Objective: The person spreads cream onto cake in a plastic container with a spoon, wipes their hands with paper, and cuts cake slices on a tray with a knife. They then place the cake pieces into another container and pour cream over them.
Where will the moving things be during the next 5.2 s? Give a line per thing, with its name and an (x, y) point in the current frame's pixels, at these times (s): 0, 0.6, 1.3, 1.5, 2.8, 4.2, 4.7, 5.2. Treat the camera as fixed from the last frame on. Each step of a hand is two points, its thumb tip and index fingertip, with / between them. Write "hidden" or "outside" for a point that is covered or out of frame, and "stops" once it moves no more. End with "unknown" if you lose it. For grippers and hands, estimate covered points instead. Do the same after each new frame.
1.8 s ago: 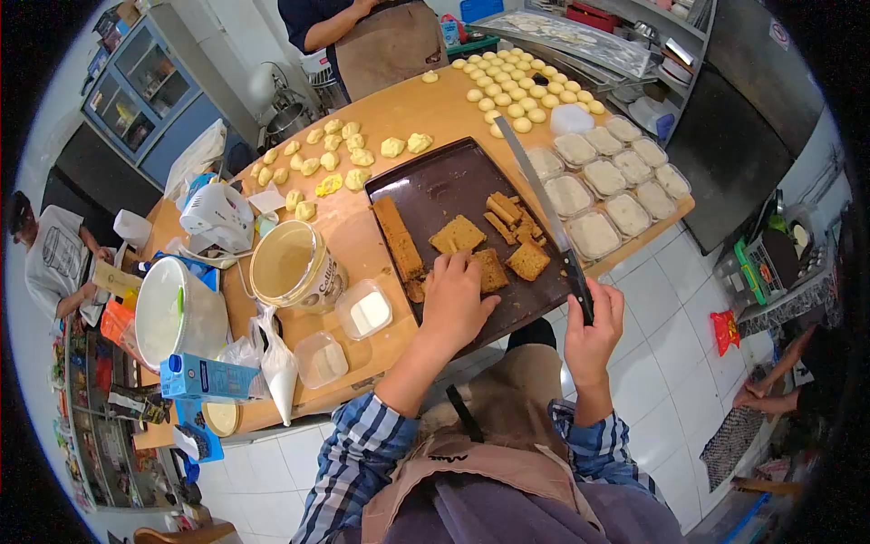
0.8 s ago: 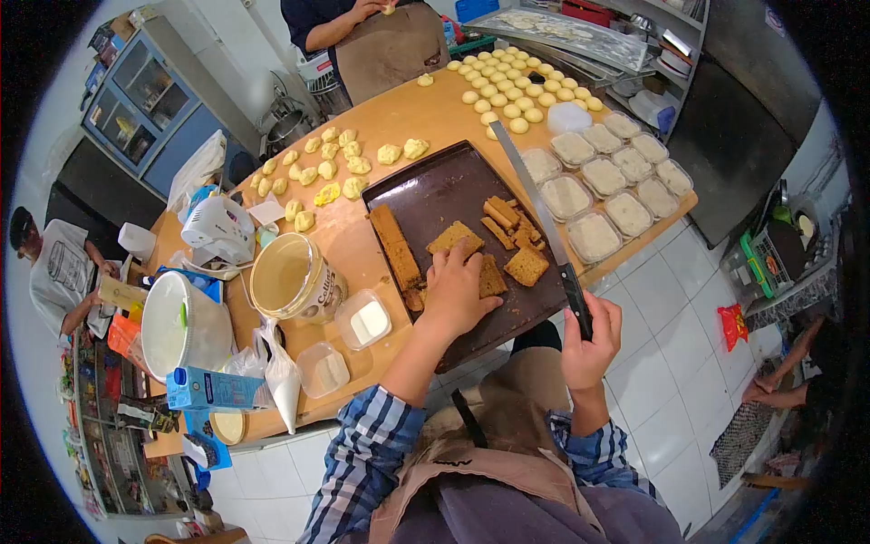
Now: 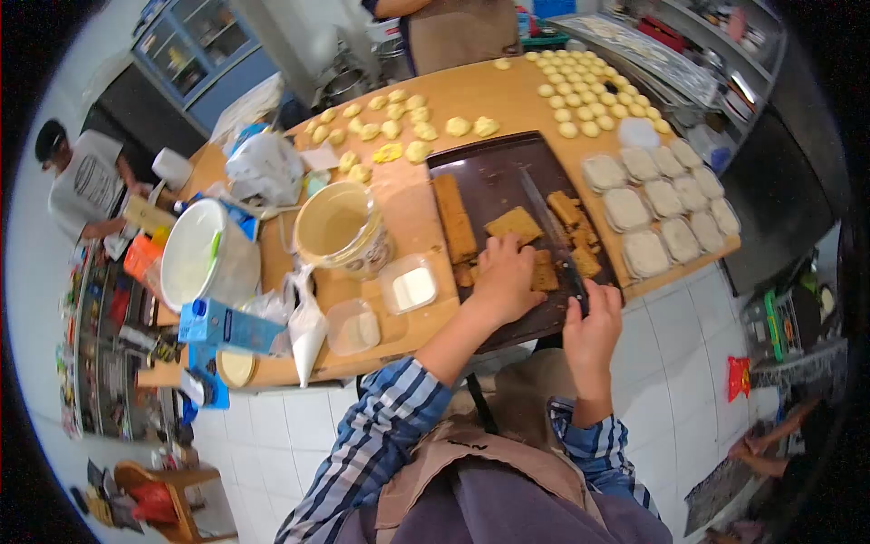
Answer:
rectangular brown cake slice: (542, 272) (542, 272) (528, 282) (524, 287) (356, 319) (348, 334) stops
left hand: (541, 299)/(528, 254) (537, 308)/(527, 264) (527, 307)/(520, 254) (524, 319)/(514, 262) (355, 366)/(322, 337) (344, 356)/(329, 323) (346, 354)/(333, 329) (346, 353)/(336, 333)
right hand: (576, 301)/(588, 280) (564, 302)/(579, 287) (554, 300)/(565, 283) (542, 299)/(556, 270) (351, 321)/(358, 291) (353, 331)/(354, 317) (363, 328)/(353, 319) (364, 331)/(359, 325)

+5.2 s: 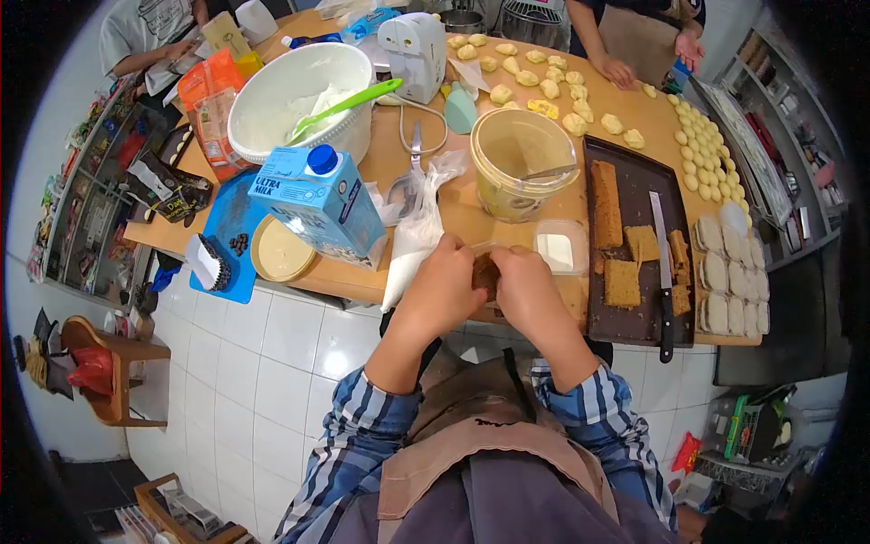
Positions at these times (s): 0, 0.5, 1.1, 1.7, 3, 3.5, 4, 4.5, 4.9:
rectangular brown cake slice: (484, 273) (485, 276) (491, 277) (491, 277) (500, 312) (514, 332) (517, 334) (510, 336) (515, 341)
small clear plastic container: (484, 269) (485, 268) (491, 269) (495, 273) (505, 315) (522, 335) stops
left hand: (477, 293)/(469, 265) (477, 293)/(468, 269) (475, 287)/(471, 267) (478, 302)/(470, 265) (516, 340)/(469, 266) (531, 367)/(487, 274) (531, 374)/(493, 275) stops
right hand: (504, 276)/(498, 267) (503, 275)/(500, 268) (506, 274)/(501, 265) (562, 266)/(563, 251) (555, 357)/(566, 303) (551, 378)/(535, 337) (533, 395)/(513, 349) (536, 397)/(518, 336) (530, 377)/(518, 324)

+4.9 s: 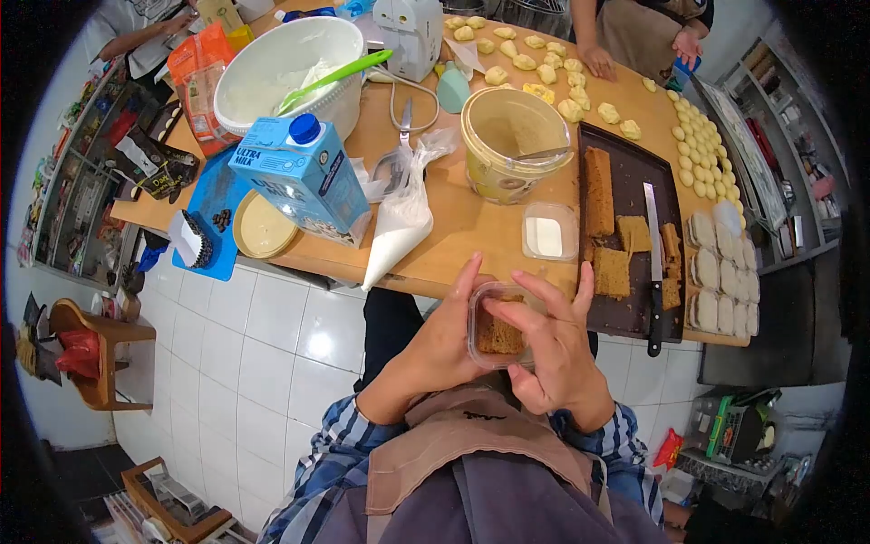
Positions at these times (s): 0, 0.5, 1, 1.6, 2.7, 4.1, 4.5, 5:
long serrated knife with black handle: (655, 267) (655, 267) (655, 267) (655, 267) (655, 267) (679, 249) (735, 290) (736, 321)
rectangular brown cake slice: (499, 325) (498, 318) (502, 323) (502, 319) (499, 313) (471, 259) stops
small clear plastic container: (506, 324) (509, 319) (513, 323) (513, 320) (509, 312) (474, 256) stops
left hand: (512, 362)/(475, 254) (513, 356)/(485, 254) (514, 357)/(515, 277) (514, 349)/(516, 275) (505, 344)/(501, 260) (482, 286)/(448, 219) (577, 327)/(582, 275) (669, 320)/(671, 283)
right hand: (514, 364)/(503, 308) (545, 363)/(538, 306) (541, 358)/(535, 306) (537, 382)/(524, 345) (562, 357)/(566, 300) (671, 317)/(687, 303) (695, 349)/(711, 342) (687, 384)/(702, 377)

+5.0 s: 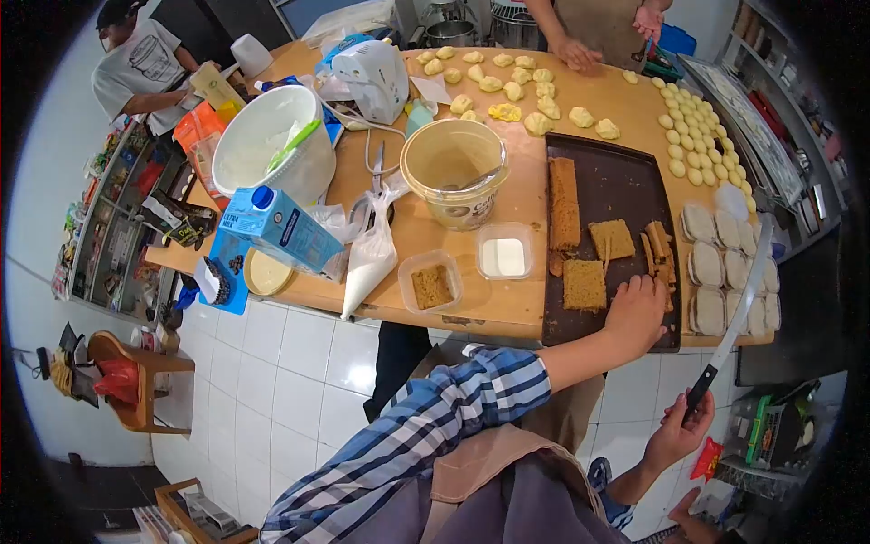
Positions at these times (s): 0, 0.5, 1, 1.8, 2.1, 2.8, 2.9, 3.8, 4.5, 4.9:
long serrated knife with black handle: (741, 320) (735, 302) (719, 293) (711, 303) (698, 301) (704, 310) (708, 311) (718, 325) (671, 302) (642, 303)
square brown cake slice: (658, 296) (653, 296) (633, 266) (620, 275) (622, 280) (634, 291) (638, 284) (629, 272) stops
narrow brown cake offcut: (657, 239) (657, 239) (657, 239) (657, 239) (657, 239) (657, 239) (657, 239) (657, 239) (628, 259) (612, 258)
left hand: (658, 328)/(655, 287) (646, 323)/(650, 289) (613, 259)/(625, 255) (618, 279)/(624, 266) (617, 282)/(626, 260) (636, 311)/(642, 276) (644, 303)/(644, 267) (665, 251)/(657, 227) (640, 262)/(633, 272) (617, 260)/(622, 254)
right hand: (683, 399)/(703, 388) (680, 387)/(703, 377) (665, 378)/(689, 366) (657, 384)/(677, 373) (654, 384)/(671, 372) (657, 389)/(675, 378) (660, 392)/(678, 380) (669, 398)/(686, 389) (639, 390)/(652, 375) (622, 391)/(636, 369)

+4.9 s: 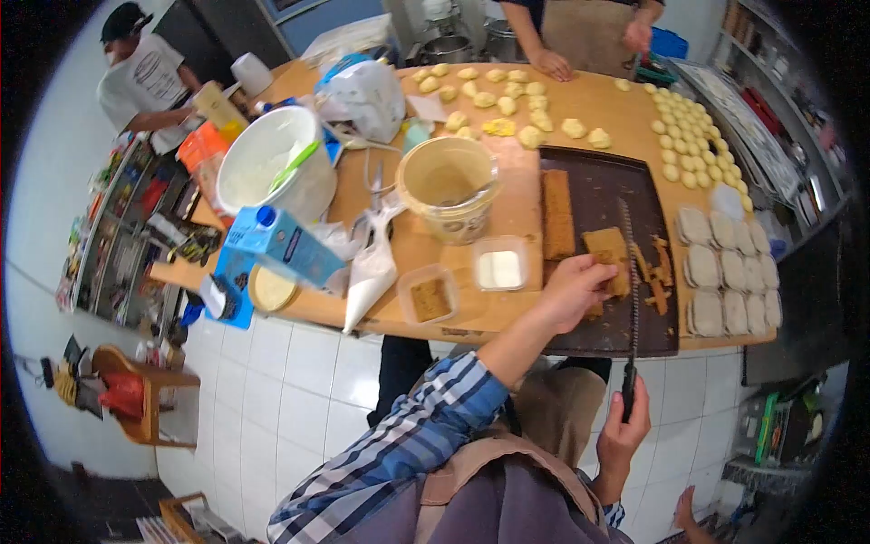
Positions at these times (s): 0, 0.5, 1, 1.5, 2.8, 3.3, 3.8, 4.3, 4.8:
long serrated knife with black handle: (635, 307) (611, 301) (605, 319) (598, 311) (614, 319) (606, 322) (606, 326) (610, 320) (617, 315)
narrow brown cake offcut: (605, 265) (595, 273) (595, 279) (597, 278) (596, 286) (597, 286) (598, 287) (606, 291) (614, 299)
left hand: (610, 267)/(615, 261) (594, 277)/(604, 262) (590, 273)/(602, 266) (591, 266)/(604, 263) (594, 279)/(605, 267) (593, 278)/(604, 265) (596, 279)/(607, 267) (604, 284)/(615, 272) (614, 291)/(625, 280)

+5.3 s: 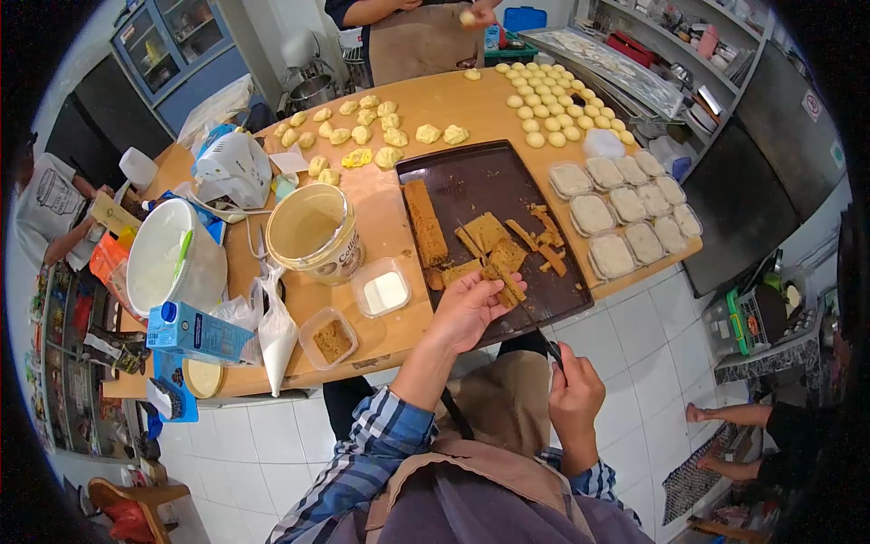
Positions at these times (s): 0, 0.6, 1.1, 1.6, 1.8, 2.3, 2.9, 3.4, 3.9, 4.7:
long serrated knife with black handle: (515, 298) (517, 300) (529, 294) (559, 261) (541, 236) (533, 235) stops
narrow brown cake offcut: (504, 287) (506, 287) (501, 291) (500, 292) (493, 296) (486, 295) (515, 271) (520, 283) (530, 277) (340, 316)
left hand: (499, 281)/(511, 269) (502, 283)/(510, 280) (504, 287)/(508, 279) (510, 301)/(502, 294) (503, 307)/(489, 295) (498, 311)/(481, 288) (527, 290)/(516, 264) (505, 288)/(512, 275) (517, 291)/(525, 278) (328, 375)/(290, 335)
right hand: (559, 370)/(562, 344) (562, 367)/(563, 344) (557, 368)/(564, 344) (578, 308)/(590, 282) (564, 280)/(572, 260) (512, 298)/(518, 276) (568, 273)/(575, 259) (526, 281)/(527, 274) (528, 287)/(538, 271) (342, 324)/(345, 300)

